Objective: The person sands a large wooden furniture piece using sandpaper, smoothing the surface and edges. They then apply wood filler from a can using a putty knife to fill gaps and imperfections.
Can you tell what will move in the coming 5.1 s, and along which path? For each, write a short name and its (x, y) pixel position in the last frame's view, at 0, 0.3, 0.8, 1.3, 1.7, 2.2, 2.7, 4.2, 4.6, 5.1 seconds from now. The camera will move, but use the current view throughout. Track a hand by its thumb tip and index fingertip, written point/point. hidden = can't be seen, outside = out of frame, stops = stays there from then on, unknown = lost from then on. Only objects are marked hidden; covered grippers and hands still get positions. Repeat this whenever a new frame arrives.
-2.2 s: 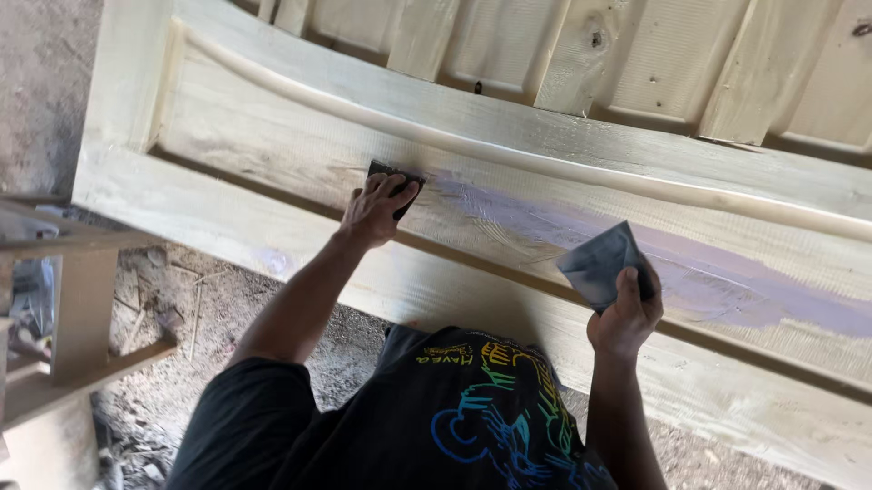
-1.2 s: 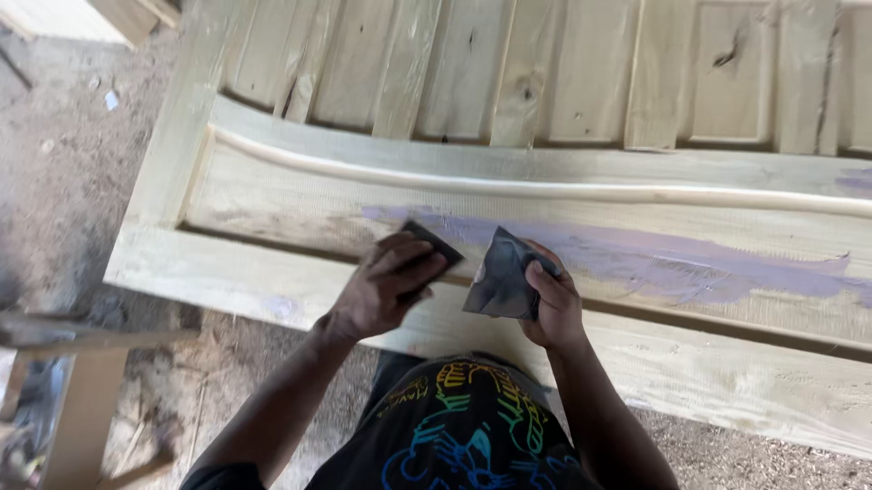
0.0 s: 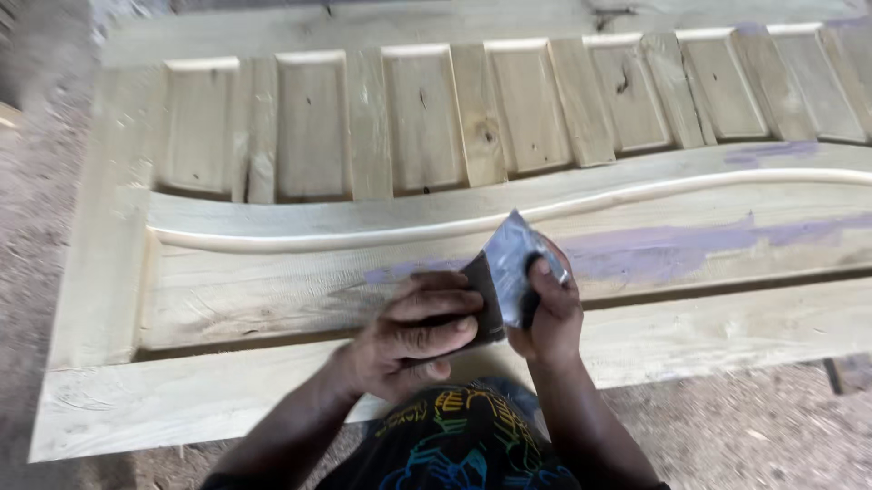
flat metal putty scraper: (470, 305) (504, 294) (582, 319) (600, 342) (497, 274) (370, 278) (361, 282) (453, 259) (549, 349) (410, 272)
flat metal putty scraper: (516, 265) (559, 312) (597, 291) (635, 284) (559, 290) (576, 279) (589, 356) (626, 379) (552, 327) (523, 321)
left hand: (451, 369)/(470, 327) (498, 333)/(518, 297) (589, 346)/(611, 315) (586, 381)/(615, 351) (497, 314)/(518, 279) (371, 290)/(374, 269) (379, 298)/(382, 274) (462, 277)/(453, 265) (552, 375)/(575, 345) (401, 290)/(422, 270)
right hand: (543, 261)/(527, 235) (596, 305)/(585, 276) (624, 291)/(606, 269) (680, 279)/(661, 252) (593, 288)/(579, 258) (596, 280)/(590, 261) (606, 353)/(621, 351) (644, 380)/(635, 370) (565, 335)/(545, 321) (535, 326)/(534, 310)

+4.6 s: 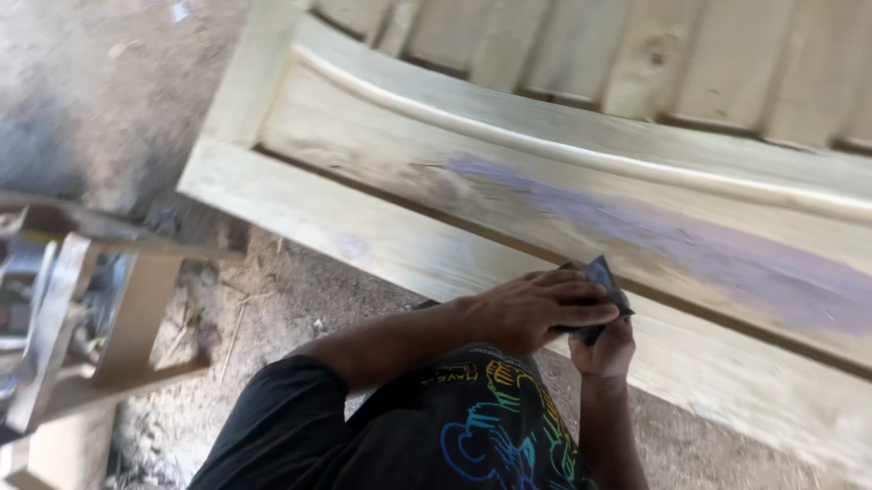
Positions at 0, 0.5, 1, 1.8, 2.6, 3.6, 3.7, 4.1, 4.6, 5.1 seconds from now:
flat metal putty scraper: (583, 299) (486, 169) (542, 203) (484, 234) (545, 186) (376, 230) (348, 228) (369, 166) (323, 170) (323, 182)
flat metal putty scraper: (605, 289) (573, 263) (469, 380) (535, 257) (570, 339) (419, 242) (401, 225) (402, 221) (493, 218) (564, 328)
left hand: (572, 326)/(613, 308) (469, 182)/(499, 172) (523, 193)/(548, 203) (468, 223)/(498, 235) (517, 181)/(546, 192) (348, 232)/(365, 232) (318, 248)/(331, 239) (349, 175)/(378, 173) (312, 169)/(334, 163) (316, 192)/(336, 181)
right hand: (614, 302)/(601, 279) (582, 273)/(592, 258) (476, 395)/(490, 391) (551, 267)/(560, 258) (576, 352)/(591, 351) (416, 255)/(437, 239) (400, 241)/(418, 221) (411, 226)/(421, 206) (512, 219)/(509, 227) (566, 332)/(604, 359)

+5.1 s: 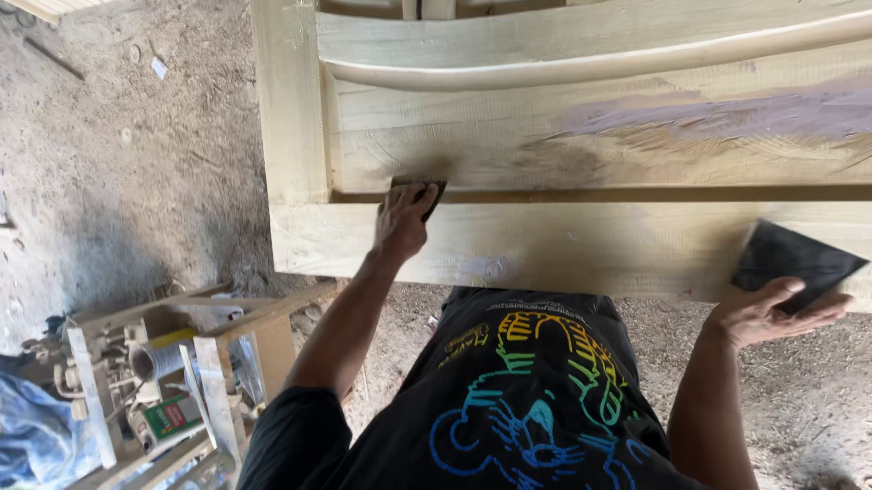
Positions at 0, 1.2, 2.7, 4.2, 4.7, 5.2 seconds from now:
flat metal putty scraper: (420, 195) (431, 194) (412, 159) (411, 252) (372, 256) (356, 204)
flat metal putty scraper: (794, 265) (607, 201) (562, 398) (404, 261) (411, 249) (377, 273)
left hand: (416, 208)/(433, 187) (429, 204)/(448, 183) (379, 172)/(423, 174) (395, 248)/(422, 255) (352, 253)/(375, 266) (340, 208)/(370, 214)
right hand: (808, 274)/outside (627, 197)/(616, 196) (576, 417)/(594, 405) (407, 274)/(404, 268) (417, 273)/(408, 266) (361, 303)/(372, 289)

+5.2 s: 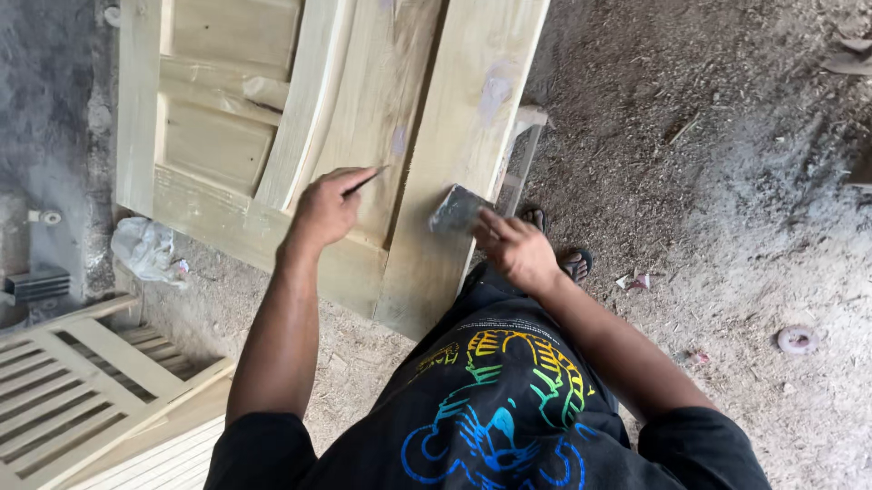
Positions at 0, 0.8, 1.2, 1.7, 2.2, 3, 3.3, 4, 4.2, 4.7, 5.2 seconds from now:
flat metal putty scraper: (365, 180) (422, 183) (451, 177) (427, 201) (448, 170) (485, 250) (437, 157) (399, 75) (402, 95) (478, 172) (457, 207)
flat metal putty scraper: (461, 212) (476, 200) (478, 187) (471, 191) (579, 186) (535, 204) (552, 195) (530, 177) (525, 163) (561, 160) (562, 153)
left hand: (365, 198)/(381, 173) (416, 193)/(440, 185) (447, 189)/(459, 179) (412, 211)/(431, 196) (433, 180)/(453, 169) (488, 315)/(498, 298) (431, 187)/(432, 157) (355, 108)/(375, 86) (385, 153)/(398, 146) (463, 208)/(476, 184) (444, 221)/(460, 190)
right hand: (492, 249)/(478, 226) (509, 236)/(490, 212) (505, 228)/(487, 203) (502, 225)/(485, 202) (608, 178)/(611, 180) (546, 210)/(543, 172) (569, 184)/(565, 150) (569, 167)/(569, 149) (554, 171)/(562, 148) (588, 156)/(595, 137) (561, 143)/(554, 124)

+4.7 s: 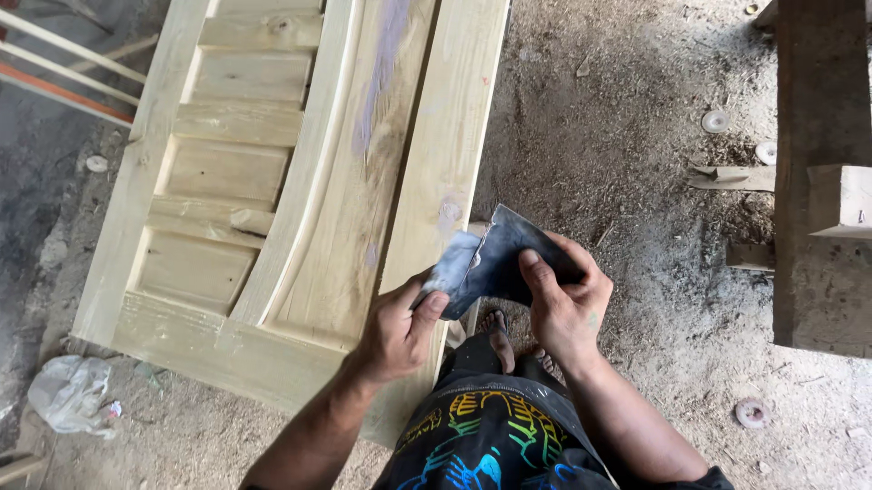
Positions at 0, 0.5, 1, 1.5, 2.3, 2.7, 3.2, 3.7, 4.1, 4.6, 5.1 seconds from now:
flat metal putty scraper: (450, 269) (432, 303) (470, 280) (386, 324) (248, 287) (239, 244) (259, 251) (328, 330) (391, 401) (435, 422) (452, 316)
flat metal putty scraper: (510, 259) (511, 255) (479, 250) (440, 287) (450, 295) (442, 335) (455, 345) (471, 329) (563, 411) (588, 381) hidden
left hand: (441, 296)/(449, 279) (422, 315)/(434, 289) (459, 299)/(465, 271) (426, 360)/(394, 342) (251, 298)/(250, 275) (251, 264)/(254, 240) (264, 266)/(272, 254) (257, 357)/(256, 345) (397, 413)/(401, 409) (419, 407)/(409, 398) (454, 301)/(452, 297)
right hand: (528, 255)/(531, 241) (508, 247)/(501, 235) (482, 231)/(478, 221) (451, 265)/(432, 256) (467, 291)/(461, 272) (454, 331)/(457, 317) (463, 346)/(466, 338) (488, 336)/(485, 319) (575, 403)/(561, 387) (599, 408)/(588, 374) (629, 392)/(594, 342)

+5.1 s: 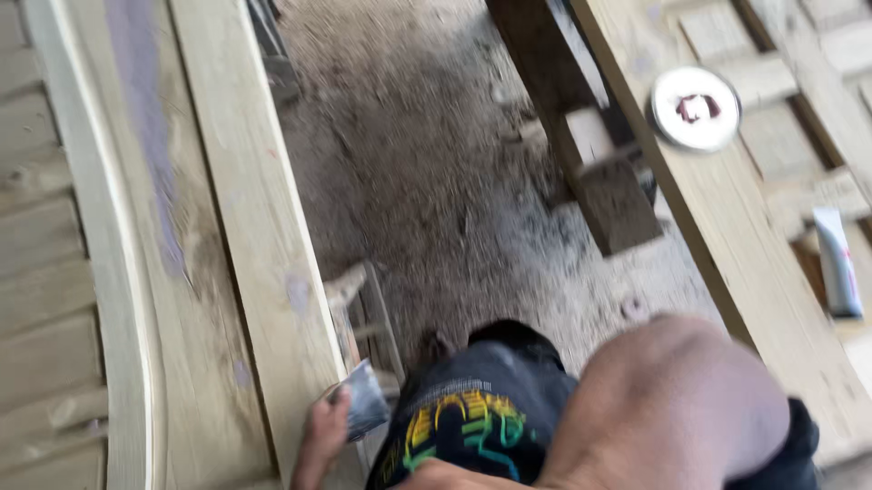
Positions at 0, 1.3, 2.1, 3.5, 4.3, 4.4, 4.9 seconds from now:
flat metal putty scraper: (360, 400) outside outside outside outside outside outside
left hand: (353, 386)/(352, 381) outside outside outside outside outside outside
right hand: (461, 418)/(419, 393) outside outside outside outside outside outside

